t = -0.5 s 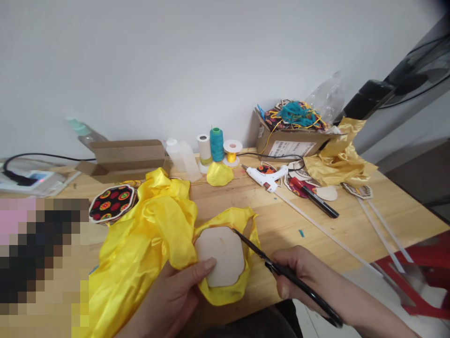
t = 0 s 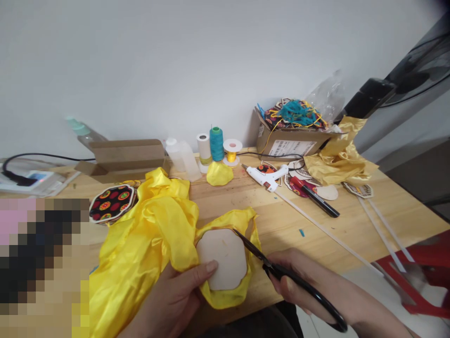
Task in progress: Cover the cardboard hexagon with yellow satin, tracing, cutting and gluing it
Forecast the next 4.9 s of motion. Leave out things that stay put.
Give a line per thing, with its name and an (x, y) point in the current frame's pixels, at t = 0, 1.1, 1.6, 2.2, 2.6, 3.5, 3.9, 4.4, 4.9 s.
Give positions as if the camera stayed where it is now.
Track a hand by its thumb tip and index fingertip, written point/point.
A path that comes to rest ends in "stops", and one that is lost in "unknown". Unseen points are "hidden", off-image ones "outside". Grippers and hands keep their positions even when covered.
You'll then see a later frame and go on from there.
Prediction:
black scissors: (273, 269) (277, 269) (280, 268) (282, 264) (287, 264) stops
cardboard hexagon: (222, 259) (225, 266) (229, 274) (230, 276) (232, 278) (234, 284) (234, 286) (236, 288) (237, 290)
large yellow satin cloth: (152, 246) (153, 247) (152, 250) (153, 252) (154, 252) stops
left hand: (217, 257)/(214, 227) (220, 263)/(217, 231) (222, 272)/(222, 239) (222, 277)/(224, 244) (222, 276)/(227, 252) (225, 284)/(230, 258) (227, 283)/(229, 265) (226, 286)/(231, 266) (228, 287)/(231, 265)
right hand: (278, 281)/(282, 294) (269, 297)/(282, 297) (281, 293)/(279, 296) (278, 297)/(299, 286) (292, 298)/(303, 282) (296, 300)/(298, 284) (287, 301)/(298, 285) (283, 301)/(299, 280) (293, 307)/(302, 276)

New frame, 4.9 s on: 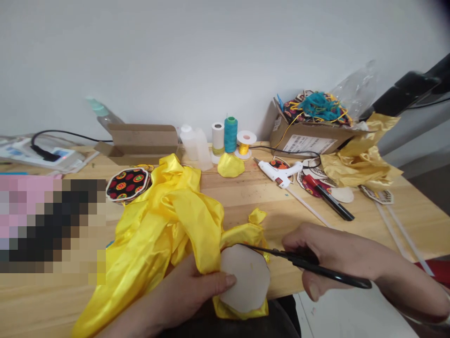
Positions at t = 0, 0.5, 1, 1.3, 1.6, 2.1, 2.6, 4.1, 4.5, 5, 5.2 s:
black scissors: (298, 259) (294, 253) (296, 249) (296, 247) (296, 247) (298, 250) (297, 251) (289, 254) (290, 253) (300, 257) (318, 246)
cardboard hexagon: (244, 279) (246, 282) (246, 285) (247, 290) (248, 294) (248, 291) (247, 293) (249, 294) (250, 298) (246, 297) (239, 283)
left hand: (236, 275)/(239, 254) (235, 278)/(241, 260) (235, 280)/(241, 264) (238, 289)/(249, 273) (237, 293)/(249, 277) (237, 292)/(249, 270) (238, 292)/(248, 273) (239, 291)/(247, 276) (240, 295)/(250, 281) (238, 296)/(249, 287) (233, 279)/(239, 262)
right hand: (302, 302)/(313, 273) (297, 295)/(312, 265) (299, 287)/(317, 260) (307, 288)/(319, 255) (311, 291)/(322, 254) (317, 301)/(320, 260) (315, 302)/(315, 260) (300, 298)/(306, 268) (300, 295)/(312, 261) (323, 313)/(326, 267) (316, 275)/(333, 257)

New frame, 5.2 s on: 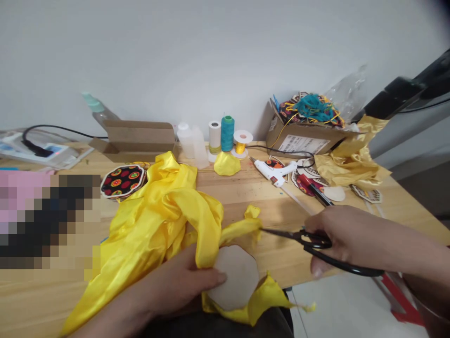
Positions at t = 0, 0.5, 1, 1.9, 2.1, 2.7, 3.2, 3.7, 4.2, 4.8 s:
black scissors: (309, 241) (276, 213) (277, 208) stops
cardboard hexagon: (233, 278) (216, 236) (232, 248) (234, 255) (234, 254) (235, 255) (240, 238) (240, 253) (233, 253) (246, 227)
large yellow satin cloth: (160, 231) (159, 208) (160, 212) (161, 213) (161, 213) (162, 214) (161, 213) (161, 213) (180, 218) (166, 212)
left hand: (227, 273)/(233, 258) (212, 233)/(218, 208) (227, 247)/(237, 226) (228, 253)/(244, 236) (230, 251)/(244, 236) (230, 252)/(244, 234) (233, 238)/(235, 214) (236, 208)/(231, 207) (261, 154)/(251, 163) (212, 227)/(222, 215)
right hand: (306, 269)/(324, 252) (281, 223)/(288, 226) (236, 237)/(232, 230) (233, 248)/(216, 232) (233, 249)/(218, 233) (230, 245)/(218, 235) (237, 225)/(238, 230) (236, 238)/(239, 246) (235, 235)/(234, 238) (248, 211)/(243, 210)

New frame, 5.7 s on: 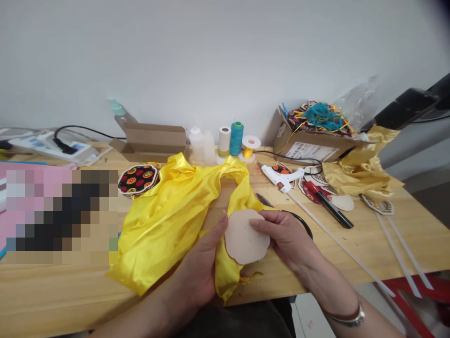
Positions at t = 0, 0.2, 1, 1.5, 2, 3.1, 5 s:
cardboard hexagon: (247, 237) (246, 237) (246, 237) (246, 237) (246, 237) (239, 233) (229, 249)
left hand: (231, 216)/(246, 219) (242, 223)/(248, 219) (230, 215)/(240, 211) (247, 238)/(243, 212) (248, 239)/(240, 209) (240, 238)/(233, 207) (230, 247)/(224, 214)
right hand: (249, 220)/(245, 220) (249, 222)/(244, 221) (248, 222)/(244, 222) (248, 223)/(244, 223) (249, 222)/(246, 222) (255, 223)/(257, 237) unknown

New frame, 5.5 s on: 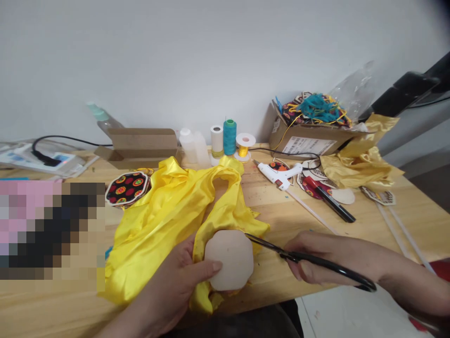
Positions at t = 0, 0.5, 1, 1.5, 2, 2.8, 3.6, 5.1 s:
black scissors: (299, 257) (284, 249) stops
cardboard hexagon: (229, 260) (231, 266) (229, 263) (231, 268) (232, 268) (231, 267) (235, 271) (240, 277)
left hand: (229, 260)/(226, 224) (230, 268)/(231, 238) (227, 264)/(228, 232) (228, 269)/(229, 237) (232, 268)/(233, 241) (229, 267)/(229, 235) (234, 271)/(235, 239) (236, 279)/(240, 243)
right hand: (292, 272)/(297, 279) (277, 254)/(287, 256) (290, 266)/(296, 275) (284, 268)/(291, 269) (280, 266)/(298, 265) (290, 267)/(293, 272) (285, 271)/(299, 269) (290, 287)/(302, 269)

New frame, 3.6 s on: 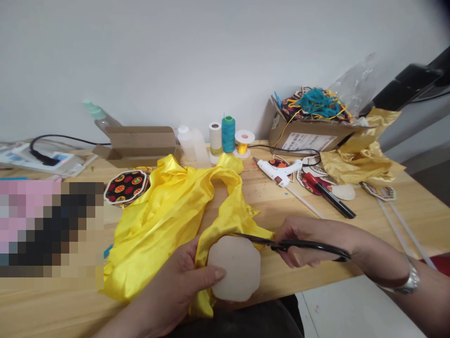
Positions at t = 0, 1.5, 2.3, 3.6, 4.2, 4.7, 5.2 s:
cardboard hexagon: (234, 268) (240, 273) (241, 275) (243, 287) (244, 292) (242, 289) (242, 288)
left hand: (233, 267)/(234, 236) (235, 275)/(239, 240) (237, 279)/(242, 243) (233, 293)/(249, 252) (233, 298)/(257, 251) (232, 295)/(259, 247) (232, 294)/(256, 242)
right hand: (283, 267)/(298, 265) (289, 282)/(301, 265) (285, 279)/(298, 266) (293, 279)/(306, 247) (299, 278)/(310, 245) (302, 280)/(310, 241) (292, 281)/(301, 247)

